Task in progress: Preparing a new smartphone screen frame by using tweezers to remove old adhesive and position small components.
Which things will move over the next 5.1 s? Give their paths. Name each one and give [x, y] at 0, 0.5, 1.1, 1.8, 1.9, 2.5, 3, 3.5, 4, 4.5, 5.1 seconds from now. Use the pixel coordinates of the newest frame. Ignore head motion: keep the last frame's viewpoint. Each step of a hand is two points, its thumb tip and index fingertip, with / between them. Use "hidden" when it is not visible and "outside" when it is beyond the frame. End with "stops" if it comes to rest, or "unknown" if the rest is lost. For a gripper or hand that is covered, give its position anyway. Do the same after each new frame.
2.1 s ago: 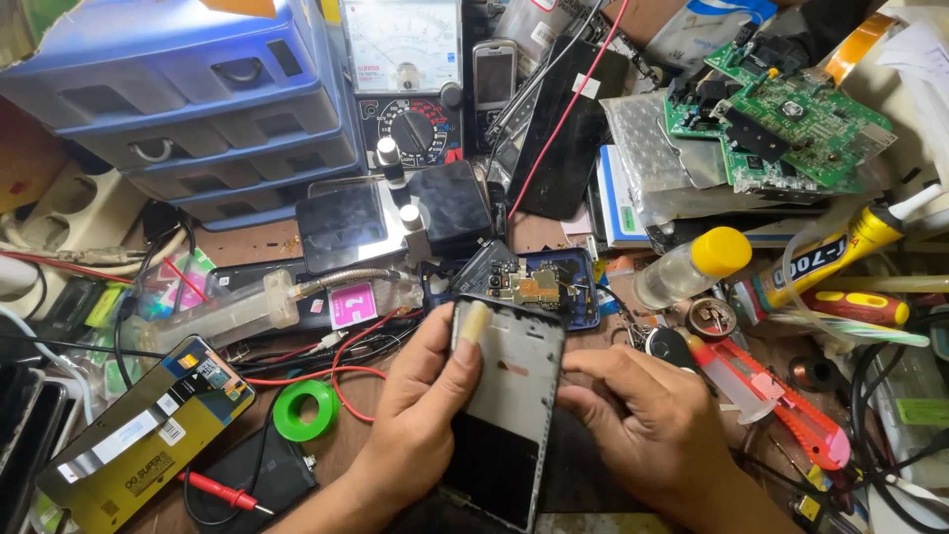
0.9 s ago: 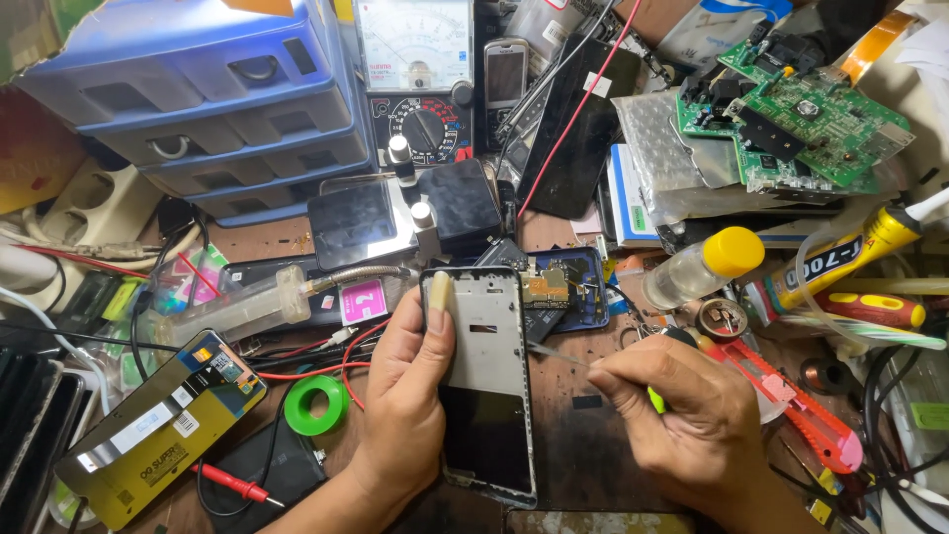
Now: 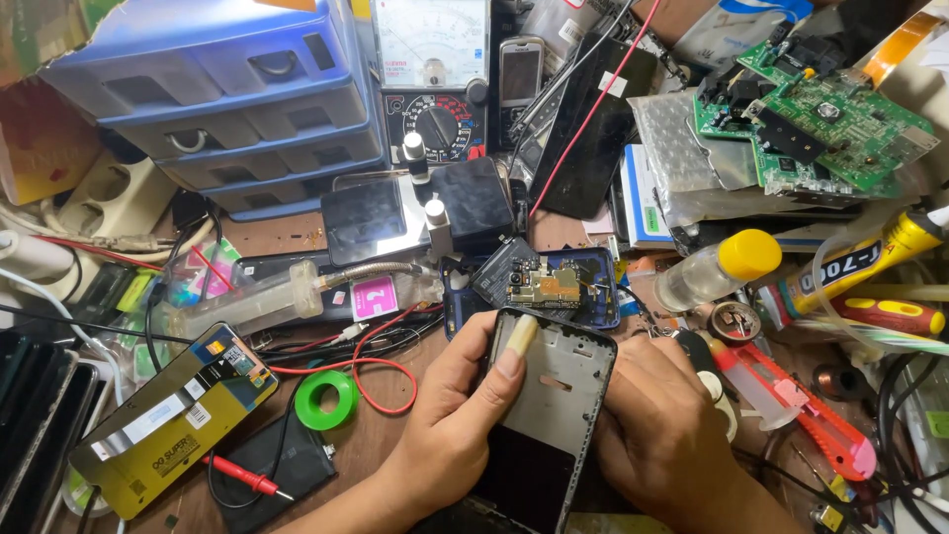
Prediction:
smartphone mid-frame, silver and black: [540, 424] [532, 386] [561, 371] [574, 359] [582, 363] [595, 383] [614, 387] [593, 367] [561, 363] [554, 365] [552, 433]
metal tweezers: [645, 315] [657, 294] [757, 326] [707, 322] [724, 315] [740, 301] [779, 321] [774, 300] [718, 296] [815, 348] [810, 346]
left hand: [514, 353]/[542, 335] [499, 333]/[506, 309] [511, 351]/[503, 296] [522, 360]/[512, 285] [530, 369]/[521, 290] [544, 422]/[520, 276] [544, 425]/[528, 280] [536, 412]/[507, 277] [534, 423]/[483, 283] [557, 420]/[465, 301] [539, 493]/[481, 371]
right hand: [602, 385]/[595, 406] [663, 340]/[653, 317] [686, 344]/[667, 329] [659, 351]/[655, 380] [672, 351]/[666, 382] [692, 343]/[671, 356] [748, 356]/[702, 342] [754, 338]/[691, 330] [686, 333]/[639, 325] [768, 355]/[702, 323] [735, 329]/[774, 328]

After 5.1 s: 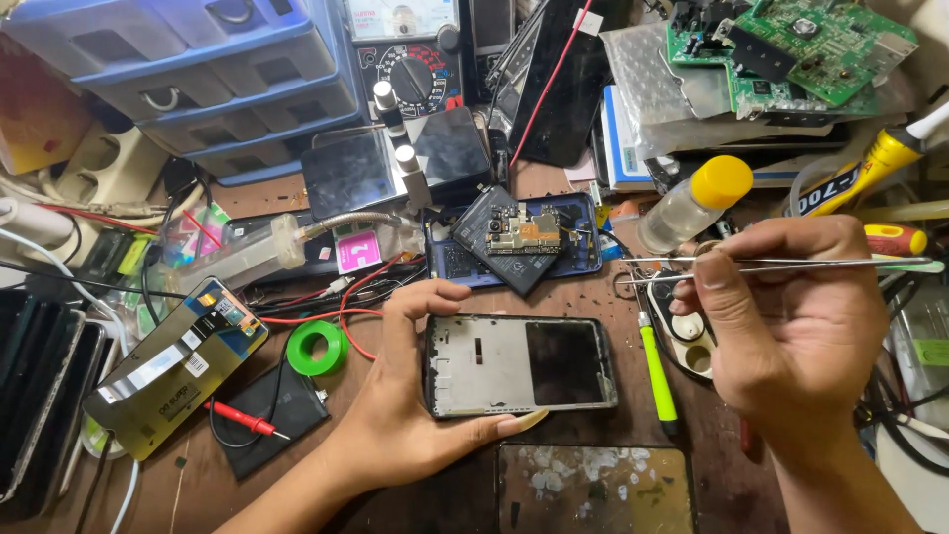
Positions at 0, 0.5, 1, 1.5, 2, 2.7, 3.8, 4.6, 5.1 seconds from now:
smartphone mid-frame, silver and black: [522, 365] [525, 349] stops
metal tweezers: [774, 266] [716, 310] [720, 309] [703, 315] [694, 306] [722, 300] [637, 312] [621, 310] [621, 309]
left hand: [510, 421]/[452, 309] [505, 408]/[467, 311] [503, 393]/[471, 317] [509, 394]/[473, 319] [509, 388]/[474, 316] [507, 394]/[473, 316] [510, 406]/[516, 353] [516, 385]/[548, 362] [515, 382]/[546, 362]
right hand: [701, 255]/[740, 251] [668, 311]/[669, 295] [683, 303]/[674, 300] [658, 303]/[635, 305] [651, 300]/[622, 295] [686, 288]/[698, 289] [645, 313]/[651, 306] [651, 320]/[632, 305] [649, 317]/[636, 306]

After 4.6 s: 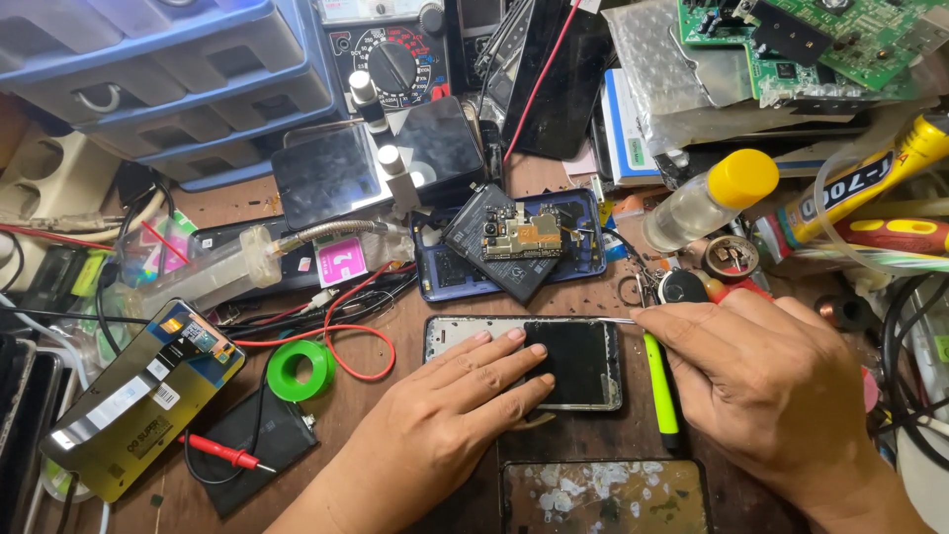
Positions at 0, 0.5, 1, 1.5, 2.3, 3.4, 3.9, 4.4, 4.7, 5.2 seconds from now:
metal tweezers: [626, 320] [625, 319] [624, 318] [625, 318] [612, 317] [619, 318] [616, 319] [615, 318] [613, 319] [593, 316]
right hand: [658, 331]/[638, 316] [655, 327]/[642, 316] [657, 328]/[641, 316] [662, 326]/[642, 313] [659, 329]/[619, 312] [655, 334]/[632, 314] [651, 336]/[630, 313] [657, 334]/[628, 312] [650, 332]/[624, 311] [636, 334]/[604, 309]

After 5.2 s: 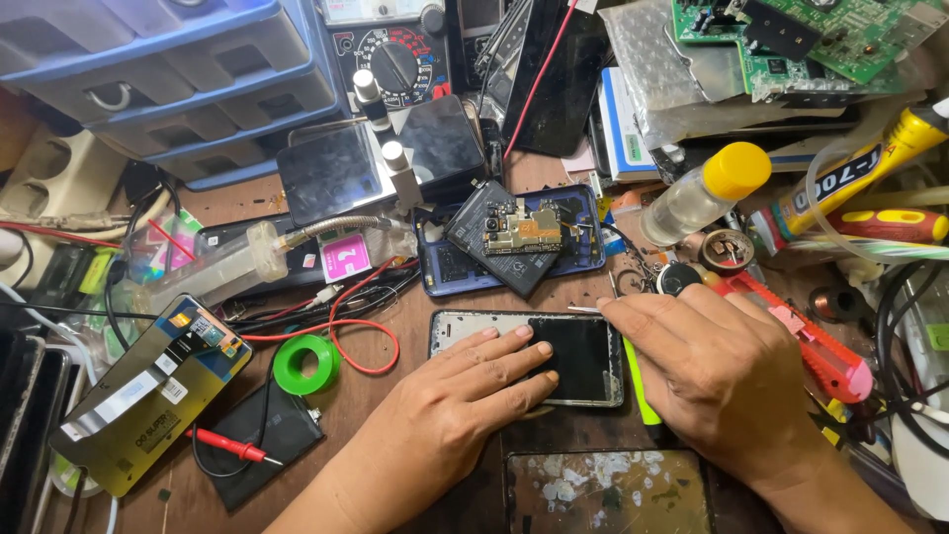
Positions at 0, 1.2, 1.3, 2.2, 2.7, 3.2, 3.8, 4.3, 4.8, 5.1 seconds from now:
metal tweezers: [593, 310] [599, 315] [597, 315] [588, 310] [613, 301] hidden hidden [601, 295] [606, 317] [606, 317]
right hand: [635, 327]/[604, 303] [640, 332]/[614, 311] [635, 334]/[607, 311] [626, 315]/[597, 304] [633, 314]/[624, 295] [593, 293]/[617, 300] [678, 324]/[617, 264] [649, 318]/[608, 279] [653, 331]/[617, 315] [648, 329]/[614, 311]

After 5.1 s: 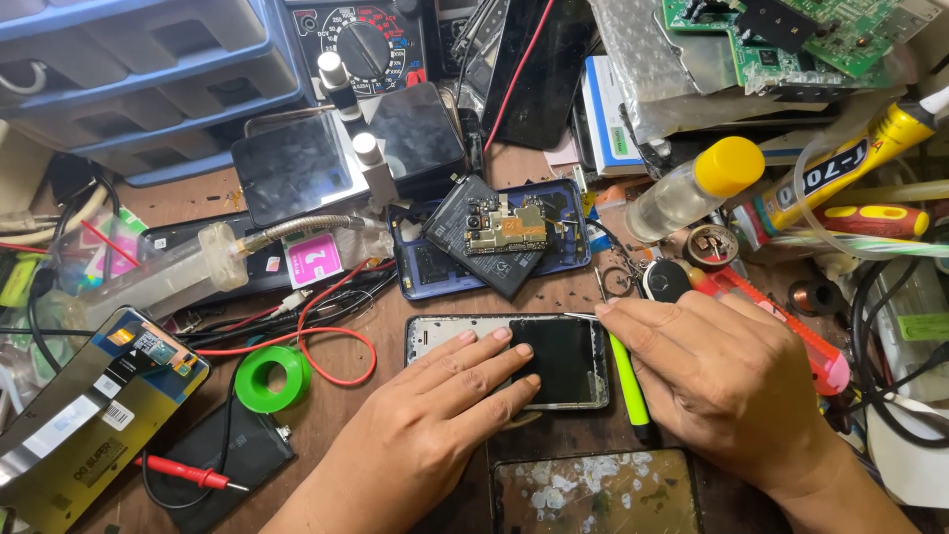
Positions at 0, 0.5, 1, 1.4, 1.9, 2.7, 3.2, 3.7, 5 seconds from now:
metal tweezers: [592, 317] [583, 315] [567, 317] [586, 320] [530, 324] [541, 322] [567, 325] [541, 325] [522, 324]
right hand: [634, 329]/[600, 312] [633, 336]/[596, 315] [617, 339]/[575, 312] [601, 344]/[552, 311] [544, 335]/[507, 312] [553, 340]/[520, 312] [578, 340]/[530, 306] [549, 338]/[506, 307] [521, 342]/[489, 307]

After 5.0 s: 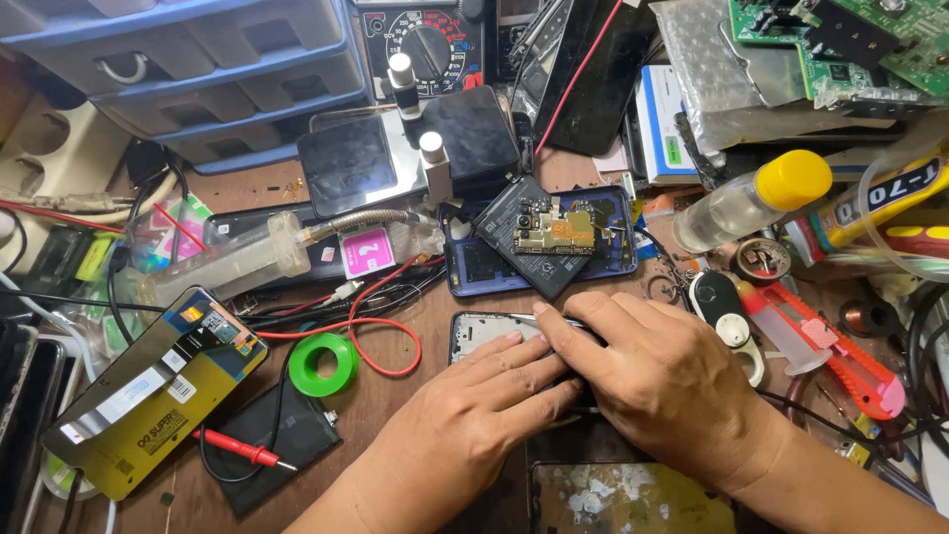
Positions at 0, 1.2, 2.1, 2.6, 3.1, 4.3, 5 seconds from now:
smartphone mid-frame, silver and black: [543, 363] [543, 366] [503, 342] [492, 340] [484, 336] [472, 338] [476, 335]
metal tweezers: [571, 323] [559, 322] [538, 323] [532, 321] [523, 319] hidden hidden
left hand: [542, 407]/[581, 389] [546, 409]/[584, 393] [549, 407]/[556, 413] [546, 403]/[549, 417] [545, 404]/[557, 415] [550, 413]/[565, 418] [550, 404]/[566, 414]
right hand: [570, 341]/[538, 306] [560, 354]/[531, 305] [547, 354]/[515, 311] [540, 348]/[515, 317] [533, 346]/[503, 311] [509, 337]/[502, 329] [523, 337]/[504, 309]

